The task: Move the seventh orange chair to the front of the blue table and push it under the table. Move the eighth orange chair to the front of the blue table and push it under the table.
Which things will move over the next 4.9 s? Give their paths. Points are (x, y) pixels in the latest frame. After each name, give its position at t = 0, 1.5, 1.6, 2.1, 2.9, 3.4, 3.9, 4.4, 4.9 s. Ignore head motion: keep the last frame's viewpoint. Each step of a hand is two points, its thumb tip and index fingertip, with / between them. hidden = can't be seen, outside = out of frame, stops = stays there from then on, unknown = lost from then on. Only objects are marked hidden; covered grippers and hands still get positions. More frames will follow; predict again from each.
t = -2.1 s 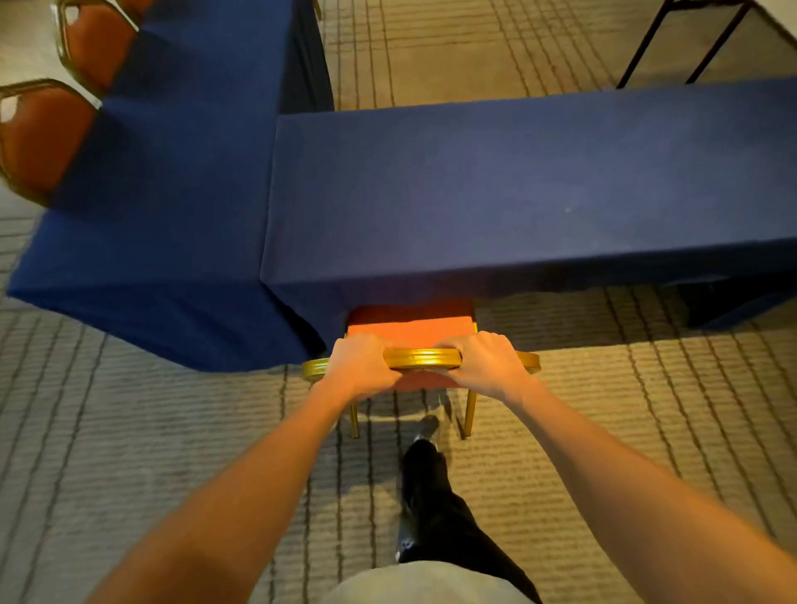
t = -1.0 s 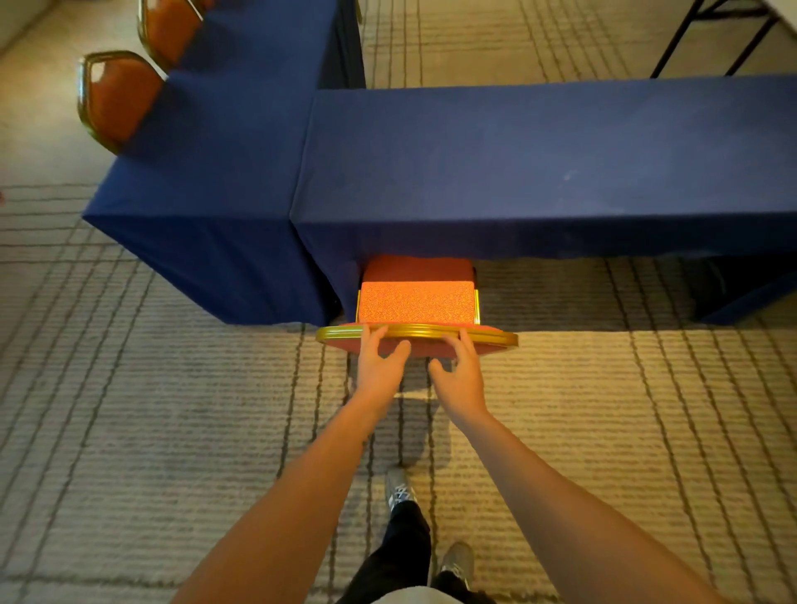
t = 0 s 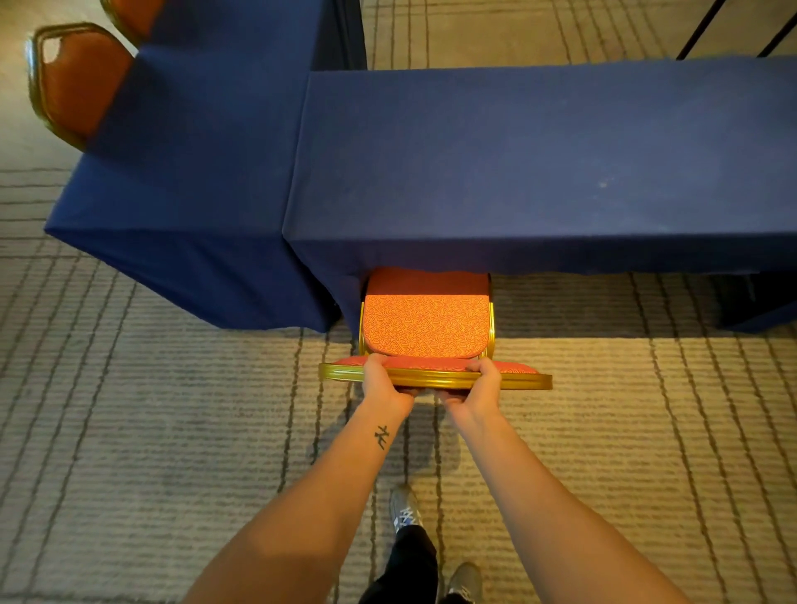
orange chair with gold frame: (430, 349) (436, 269) (436, 266) (447, 252) (447, 252) hidden hidden hidden hidden
left hand: (395, 356)/(401, 354) (403, 206)/(412, 216) (395, 200)/(417, 219) (316, 242)/(331, 247) outside outside outside outside outside
right hand: (459, 362)/(458, 359) (466, 216)/(462, 217) (467, 213)/(458, 220) (362, 230)/(351, 245) outside outside outside outside outside

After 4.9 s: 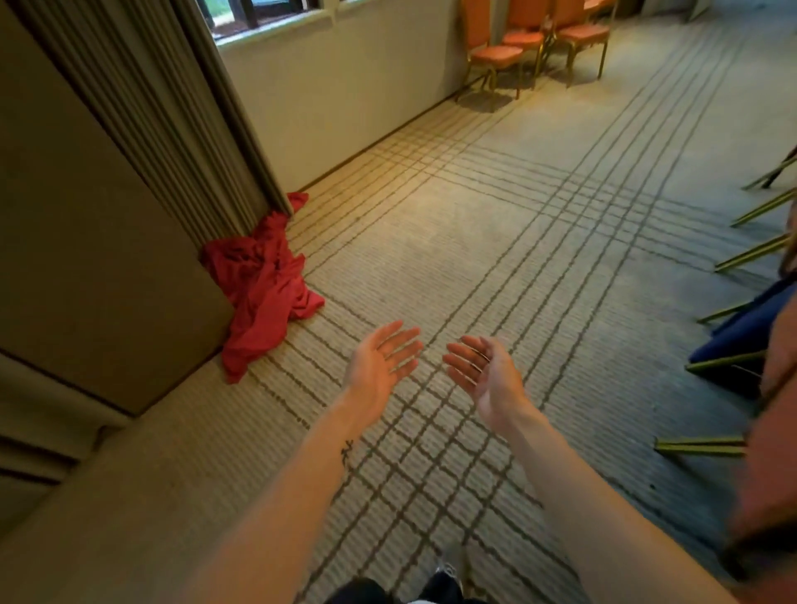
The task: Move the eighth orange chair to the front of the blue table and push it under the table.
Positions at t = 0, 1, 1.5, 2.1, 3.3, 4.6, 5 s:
left hand: (385, 329)/(406, 327) (426, 98)/(437, 104) (445, 48)/(452, 53) (441, 19)/(448, 23) outside outside outside
right hand: (480, 341)/(460, 346) (483, 98)/(472, 103) (486, 56)/(478, 59) (475, 21)/(469, 22) outside outside outside

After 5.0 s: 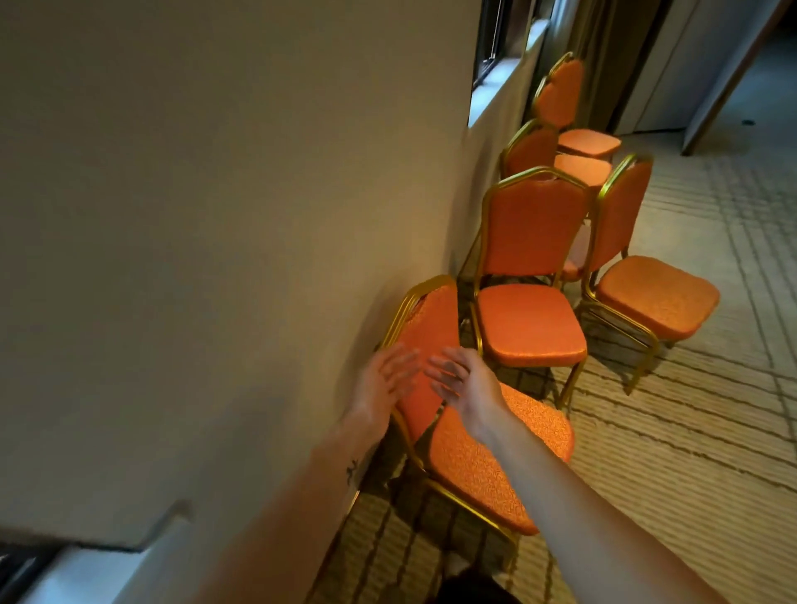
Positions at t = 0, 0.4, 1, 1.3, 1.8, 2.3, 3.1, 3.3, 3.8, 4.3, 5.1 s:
orange chair with gold frame: (458, 417) (458, 417) (458, 417) (443, 407) (467, 412) (501, 436) (570, 460) (569, 465) (574, 483) (565, 490) (567, 494)
left hand: (390, 351)/(407, 346) (395, 290)/(407, 290) (393, 274)/(400, 281) (391, 275)/(406, 285) (425, 268)/(441, 282) (512, 272)/(520, 288) (692, 360)/(721, 358) (716, 373)/(717, 371) (708, 377)/(711, 374) (695, 379)/(723, 385) (711, 381)/(714, 381)
right hand: (456, 350)/(441, 352) (444, 287)/(429, 292) (407, 281)/(400, 293) (406, 283)/(393, 288) (442, 279)/(434, 284) (508, 293)/(504, 293) (698, 372)/(719, 376) (705, 377)/(728, 379) (710, 377)/(753, 388) (698, 392)/(726, 414) (716, 408)/(730, 426)

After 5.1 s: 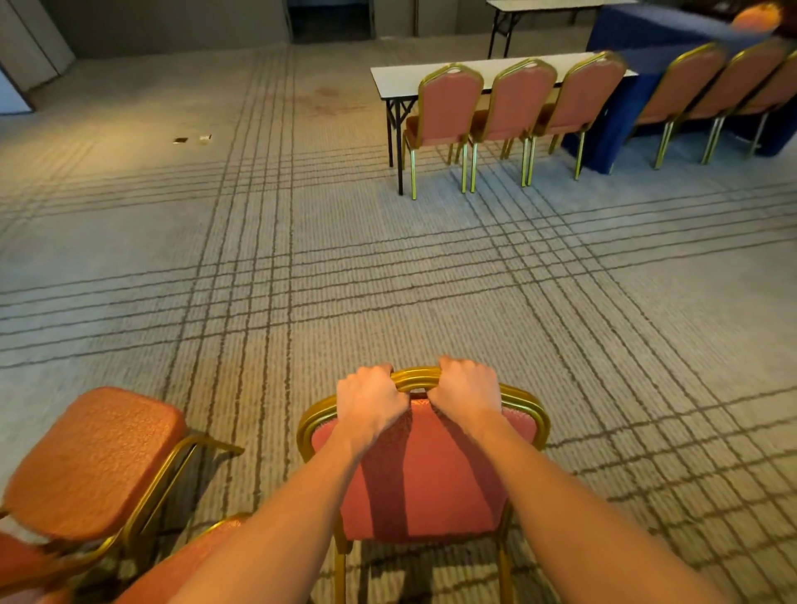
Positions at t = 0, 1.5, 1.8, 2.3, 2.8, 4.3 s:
orange chair with gold frame: (421, 473) (501, 274) (521, 223) (564, 170) (616, 141) (761, 75)
left hand: (400, 388)/(390, 385) (496, 220)/(480, 223) (529, 178)/(513, 181) (581, 130)/(565, 131) (635, 107)/(621, 107) (780, 54)/(770, 52)
right hand: (434, 382)/(443, 372) (513, 216)/(523, 222) (538, 177)/(552, 184) (590, 128)/(601, 137) (642, 105)/(653, 115) (788, 54)/(796, 60)

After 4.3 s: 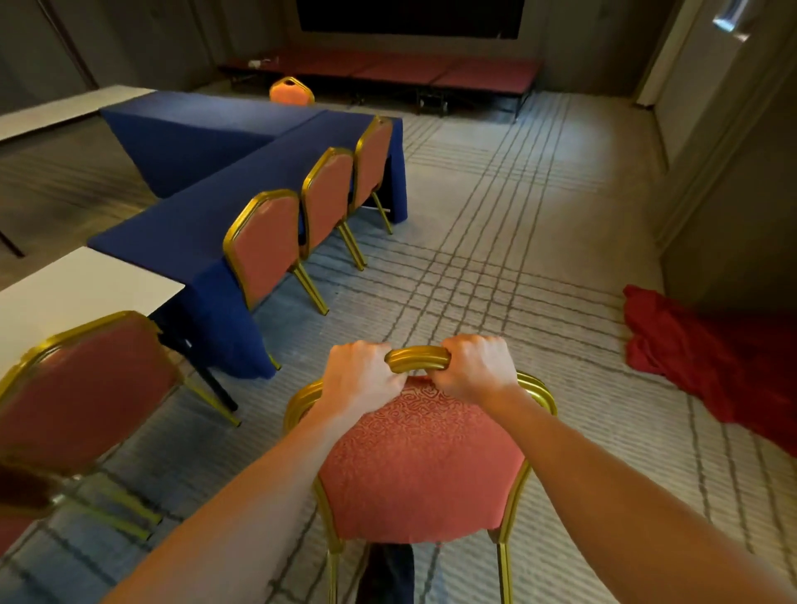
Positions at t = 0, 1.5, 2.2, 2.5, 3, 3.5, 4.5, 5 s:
orange chair with gold frame: (420, 461) (464, 159) (474, 111) (476, 98) (463, 80) (449, 68) (397, 53) (372, 48)
left hand: (408, 364)/(385, 372) (462, 130)/(453, 134) (471, 87)/(465, 90) (470, 78)/(464, 81) (457, 65)/(452, 69) (442, 56)/(438, 59) (385, 44)/(382, 46) (359, 38)/(355, 42)
right hand: (424, 360)/(448, 364) (469, 127)/(477, 132) (478, 86)/(483, 91) (476, 76)/(481, 80) (462, 61)/(468, 62) (447, 52)/(451, 56) (389, 42)/(392, 42) (361, 36)/(361, 39)

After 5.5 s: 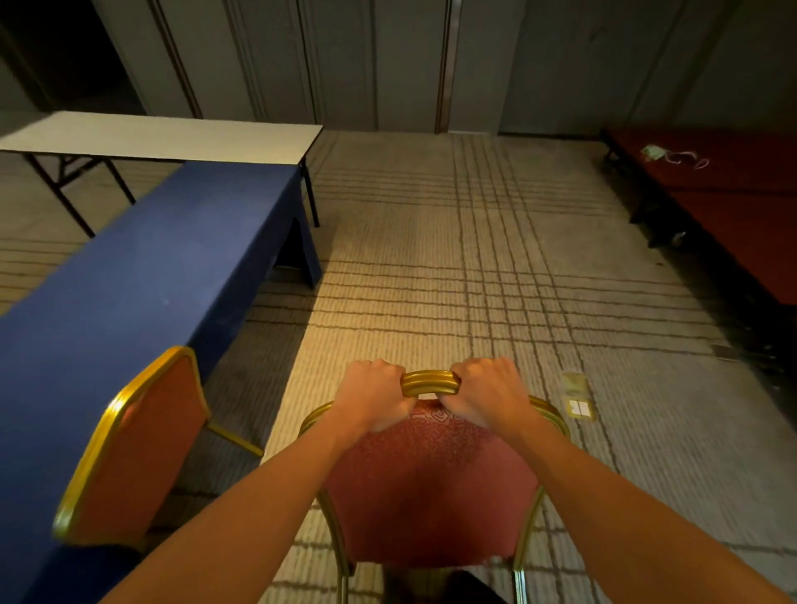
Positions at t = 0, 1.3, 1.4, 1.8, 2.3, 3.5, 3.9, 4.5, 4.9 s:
orange chair with gold frame: (431, 486) (288, 252) (276, 247) (232, 231) (216, 236) (292, 273) (300, 264) (301, 266) (291, 277)
left hand: (415, 390)/(397, 386) (244, 228)/(235, 235) (232, 225)/(223, 233) (188, 215)/(181, 221) (183, 235)/(177, 234) (313, 274)/(301, 273) (310, 271)/(292, 279) (294, 275)/(303, 281) (290, 288)/(289, 290)
right hand: (436, 388)/(459, 389) (264, 226)/(271, 215) (251, 223)/(258, 211) (209, 218)/(211, 202) (192, 225)/(192, 223) (312, 274)/(306, 272) (320, 262)/(305, 258) (309, 250)/(308, 265) (297, 261)/(297, 273)

